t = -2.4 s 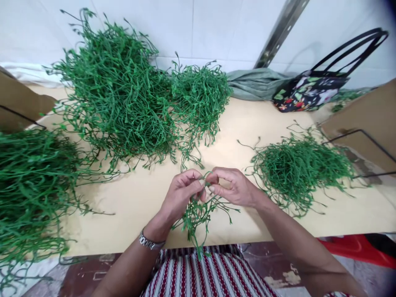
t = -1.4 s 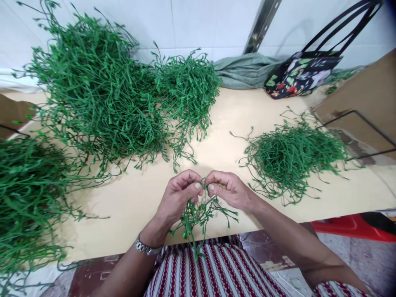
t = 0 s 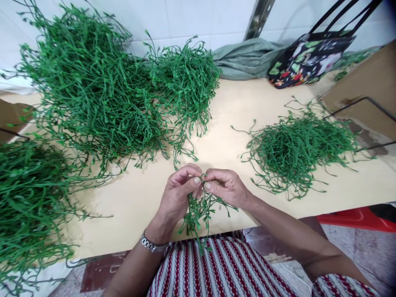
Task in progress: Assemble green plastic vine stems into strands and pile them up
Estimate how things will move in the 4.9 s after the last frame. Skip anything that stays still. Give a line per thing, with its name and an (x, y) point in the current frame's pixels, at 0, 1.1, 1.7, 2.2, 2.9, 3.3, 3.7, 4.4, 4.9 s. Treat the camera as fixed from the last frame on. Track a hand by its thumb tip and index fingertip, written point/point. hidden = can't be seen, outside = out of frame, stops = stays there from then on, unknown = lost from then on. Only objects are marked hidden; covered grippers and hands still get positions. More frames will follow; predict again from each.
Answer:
small bunch of green plastic vine stems: (199, 210) (197, 210) (206, 196) (209, 198) (200, 190) (200, 193) (201, 199) (197, 191) (199, 198)
left hand: (204, 179)/(202, 180) (205, 178)/(204, 182) (212, 160)/(205, 161) (211, 162)/(203, 160) (193, 152)/(188, 155) (200, 160)/(198, 160) (205, 162)/(203, 164) (193, 158)/(192, 160) (201, 165)/(200, 163)
right hand: (204, 187)/(202, 190) (202, 185)/(207, 188) (207, 168)/(213, 176) (207, 170)/(213, 177) (208, 177)/(211, 181) (211, 162)/(210, 162) (201, 174)/(202, 178) (240, 142)/(238, 148) (202, 180)/(200, 177)

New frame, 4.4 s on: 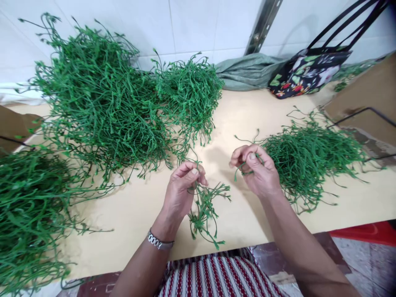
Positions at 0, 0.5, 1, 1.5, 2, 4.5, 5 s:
small bunch of green plastic vine stems: (205, 206) (207, 214) (207, 212) (215, 206) (214, 210) hidden (211, 215)
left hand: (200, 171)/(198, 172) (209, 178)/(207, 176) (207, 180)/(211, 175) (204, 188)/(209, 192) (208, 191)/(212, 194) unknown
right hand: (248, 154)/(246, 160) (209, 193)/(206, 189) (211, 190)/(213, 191) (217, 188)/(215, 188) (216, 191)/(209, 185) unknown

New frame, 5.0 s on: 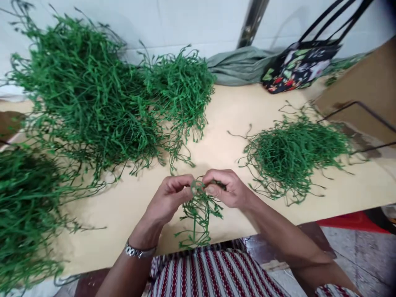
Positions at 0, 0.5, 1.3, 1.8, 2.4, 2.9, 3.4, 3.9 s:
small bunch of green plastic vine stems: (199, 210) (194, 224) (192, 224) (191, 233) (198, 215) (200, 215) (200, 217) (190, 228)
left hand: (201, 188)/(200, 193) (195, 201)/(196, 210) (197, 200)/(195, 207) (204, 207)/(191, 216) (195, 192)/(198, 196) (193, 186)/(189, 183) (192, 190)/(193, 189) (196, 192)/(192, 196)
right hand: (206, 188)/(204, 189) (197, 209)/(207, 206) (194, 207)/(205, 206) (197, 215)/(214, 212) (202, 177)/(204, 185) (192, 191)/(192, 184) (196, 190)/(196, 192) (199, 191)/(201, 194)

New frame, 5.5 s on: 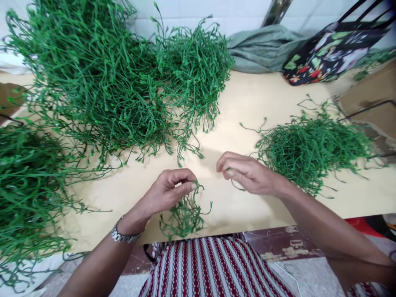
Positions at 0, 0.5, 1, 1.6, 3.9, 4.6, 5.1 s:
small bunch of green plastic vine stems: (185, 214) hidden hidden (198, 200) (214, 209) (205, 228) (191, 204)
right hand: (231, 173)/(232, 181) (299, 125)/(297, 119) (357, 113)/(341, 105) (201, 182)/(204, 188) (213, 197)/(219, 199) (206, 208)/(219, 214) (204, 167)/(203, 175)

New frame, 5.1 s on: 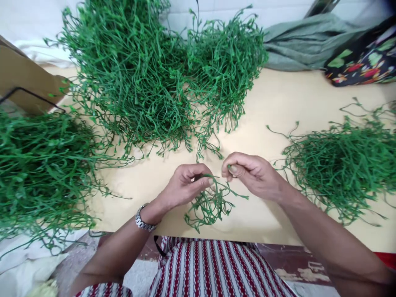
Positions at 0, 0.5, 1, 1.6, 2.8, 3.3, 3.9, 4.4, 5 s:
small bunch of green plastic vine stems: (210, 204) (209, 199) (211, 207) (218, 212) (212, 201) (207, 193) (215, 201) (211, 203) (212, 210)
handful of short green plastic sprigs: hidden hidden hidden hidden (233, 180) (229, 179) (226, 177) (225, 178) (225, 187)
left hand: (215, 179)/(212, 185) (214, 173)/(210, 175) (213, 176)/(215, 176) (219, 181)/(217, 179) (207, 169)/(205, 171) (196, 166)/(193, 166) (218, 171)/(219, 171) (217, 180)/(214, 180) (216, 190)/(219, 198)
right hand: (227, 168)/(224, 176) (212, 175)/(213, 179) (214, 183)/(221, 187) (213, 187)/(223, 189) (226, 189)/(221, 185) (236, 165)/(226, 167) (213, 183)/(212, 182) (209, 189)/(217, 185) (220, 190)/(225, 194)

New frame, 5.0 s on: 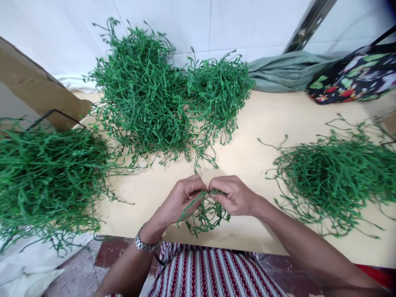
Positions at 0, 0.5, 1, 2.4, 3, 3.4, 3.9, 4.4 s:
small bunch of green plastic vine stems: (206, 214) (208, 205) (215, 207) (202, 181) (198, 184) (200, 177) (202, 178) (200, 185)
handful of short green plastic sprigs: (217, 193) (232, 173) (222, 186) (250, 156) (225, 175) (231, 174) (233, 174) (236, 179)
left hand: (209, 195)/(211, 202) (209, 192)/(214, 193) (212, 186)/(213, 183) (182, 173)/(184, 183) (176, 174)/(181, 170) (143, 185)/(132, 166) (200, 193)/(210, 194) (192, 183)/(195, 182)
right hand: (213, 195)/(217, 200) (222, 179)/(222, 187) (208, 189)/(204, 188) (259, 140)/(253, 149) (217, 179)/(219, 183) (217, 177)/(221, 180) (218, 177)/(223, 182) (222, 181)/(225, 186)

